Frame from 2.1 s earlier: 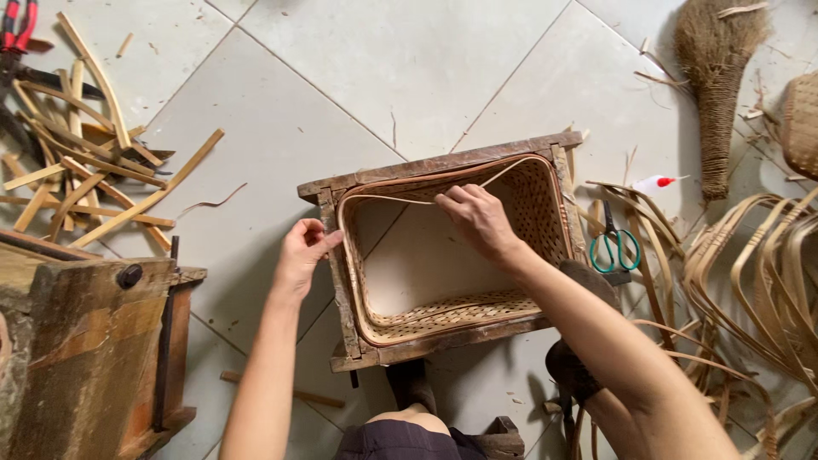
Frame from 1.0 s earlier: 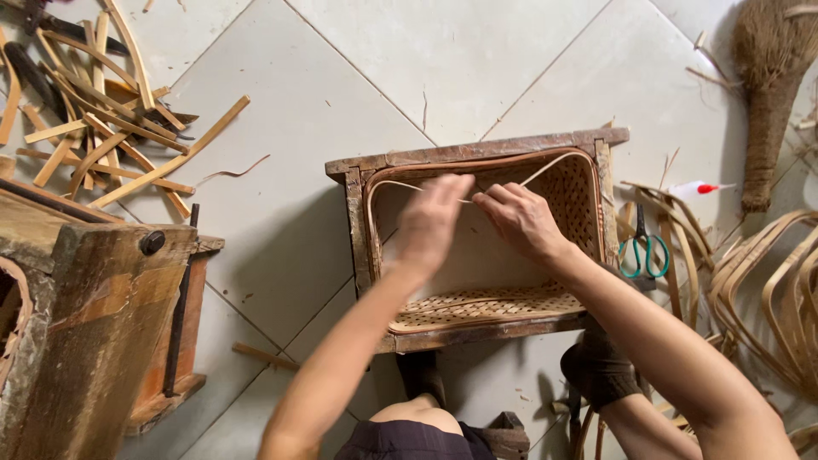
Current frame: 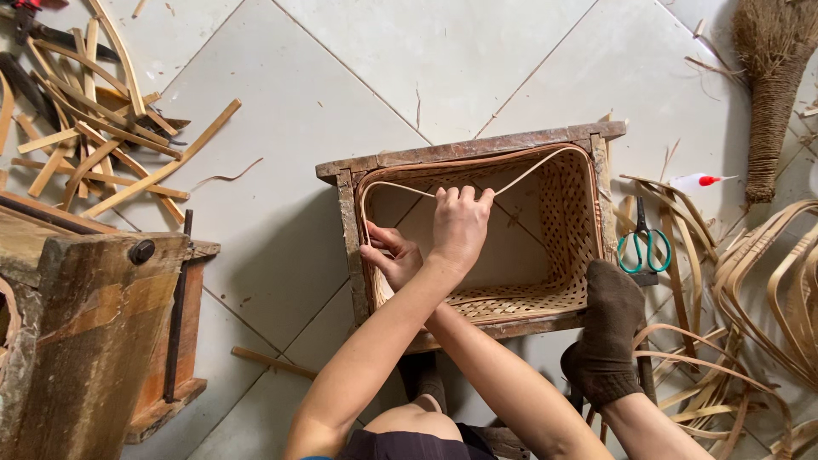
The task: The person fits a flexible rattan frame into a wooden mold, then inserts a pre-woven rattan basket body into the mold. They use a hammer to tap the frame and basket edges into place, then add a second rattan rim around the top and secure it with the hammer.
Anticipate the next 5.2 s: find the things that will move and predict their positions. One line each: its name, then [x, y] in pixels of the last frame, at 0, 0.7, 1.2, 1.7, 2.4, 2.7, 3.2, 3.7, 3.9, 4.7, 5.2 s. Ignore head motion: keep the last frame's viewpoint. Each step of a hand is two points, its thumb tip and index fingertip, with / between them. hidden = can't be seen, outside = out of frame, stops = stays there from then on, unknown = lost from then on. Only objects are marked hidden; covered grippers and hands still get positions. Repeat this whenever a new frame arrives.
wooden mold frame: [476, 238] [476, 238] [476, 238] [468, 245] [480, 247] [480, 243] [484, 224] [497, 221] stops
woven rattan basket body: [481, 243] [481, 243] [481, 243] [473, 250] [482, 252] [483, 249] [487, 226] [501, 224] stops
flexible rattan rim loop: [465, 198] [466, 195] [468, 197] [474, 198] [494, 194] [495, 189] [512, 142] [502, 134] [502, 134] [535, 141] [569, 157]
left hand: [480, 203]/[485, 193] [476, 186]/[482, 184] [478, 181]/[477, 187] [482, 183]/[476, 178] [467, 208]/[456, 203] [464, 205]/[456, 194] [498, 199]/[462, 150] [497, 193]/[462, 158] [496, 189]/[462, 158] [482, 236]/[473, 207] [494, 335]/[488, 324]
right hand: [363, 250]/[365, 224] [360, 236]/[358, 211] [404, 274]/[389, 245] [663, 334]/[637, 297] [573, 202]/[576, 159] [580, 207]/[564, 169] [452, 349]/[464, 334] [448, 334]/[463, 322] [446, 328]/[458, 318] [524, 327]/[519, 304] [579, 324]/[589, 313]

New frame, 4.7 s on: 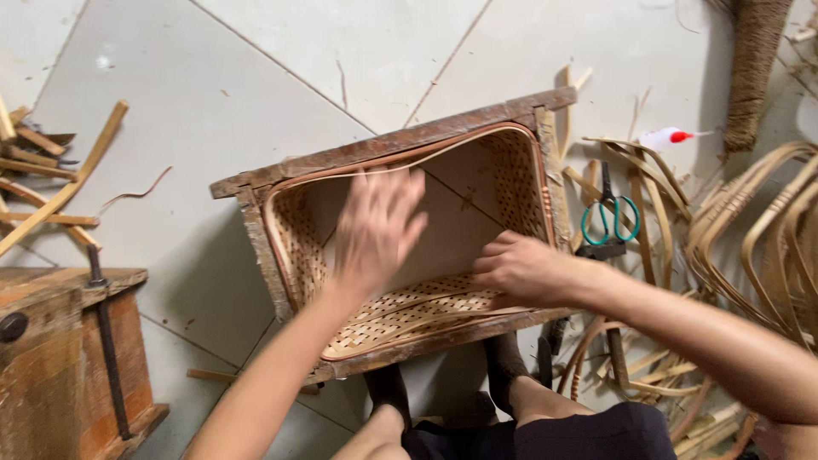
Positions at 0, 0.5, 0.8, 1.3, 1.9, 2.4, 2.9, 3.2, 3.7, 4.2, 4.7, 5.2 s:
wooden mold frame: [409, 239] [409, 239] [409, 239] [409, 239] [409, 239] [387, 237] [392, 287] stops
woven rattan basket body: [412, 245] [412, 245] [412, 245] [412, 245] [412, 245] [384, 238] [392, 291] stops
flexible rattan rim loop: [403, 167] [453, 184] [480, 189] [573, 195] [573, 195] [420, 186] [433, 214] stops
bamboo bracing strip: hidden [667, 223] [667, 223] [656, 237] [644, 217] outside [433, 224] [449, 242] [363, 249] [427, 194] [431, 215] [427, 215]
left hand: [425, 225]/[411, 195] [452, 327]/[446, 314] [447, 332]/[442, 313] [384, 351]/[388, 299] [443, 293]/[444, 234] [464, 348]/[447, 315] [517, 290]/[505, 253] [336, 218]/[361, 198] [277, 198]/[307, 205] [488, 262]/[489, 252] [512, 276]/[510, 256] [511, 282]/[508, 252]
right hand: [482, 314]/[478, 288] [544, 299]/[553, 286] [540, 299]/[545, 288] [637, 268]/[644, 254] [632, 233]/[649, 224] outside [348, 199]/[364, 182] [334, 152]/[351, 166] [271, 170]/[297, 190] [341, 119]/[361, 125] [358, 175]/[380, 167] [355, 183]/[379, 174]

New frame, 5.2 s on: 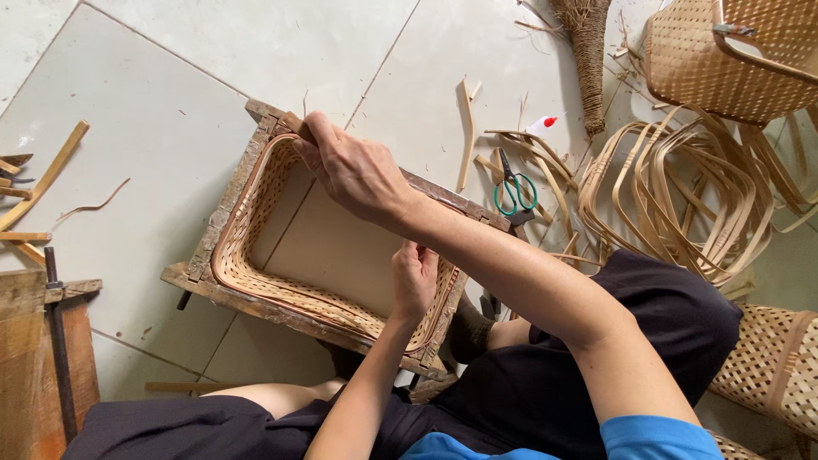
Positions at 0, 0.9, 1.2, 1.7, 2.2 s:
bamboo bracing strip: [360, 185] [363, 218] [362, 218] [354, 213] [324, 225]
left hand: [436, 238]/[431, 215] [413, 236]/[408, 224] [411, 231]/[407, 221] [411, 230]/[409, 240] [396, 335]/[392, 320]
right hand: [298, 144]/[317, 143] [301, 176]/[298, 166] [297, 178]/[297, 171] [457, 135]/[454, 115] [538, 191]/[540, 185]

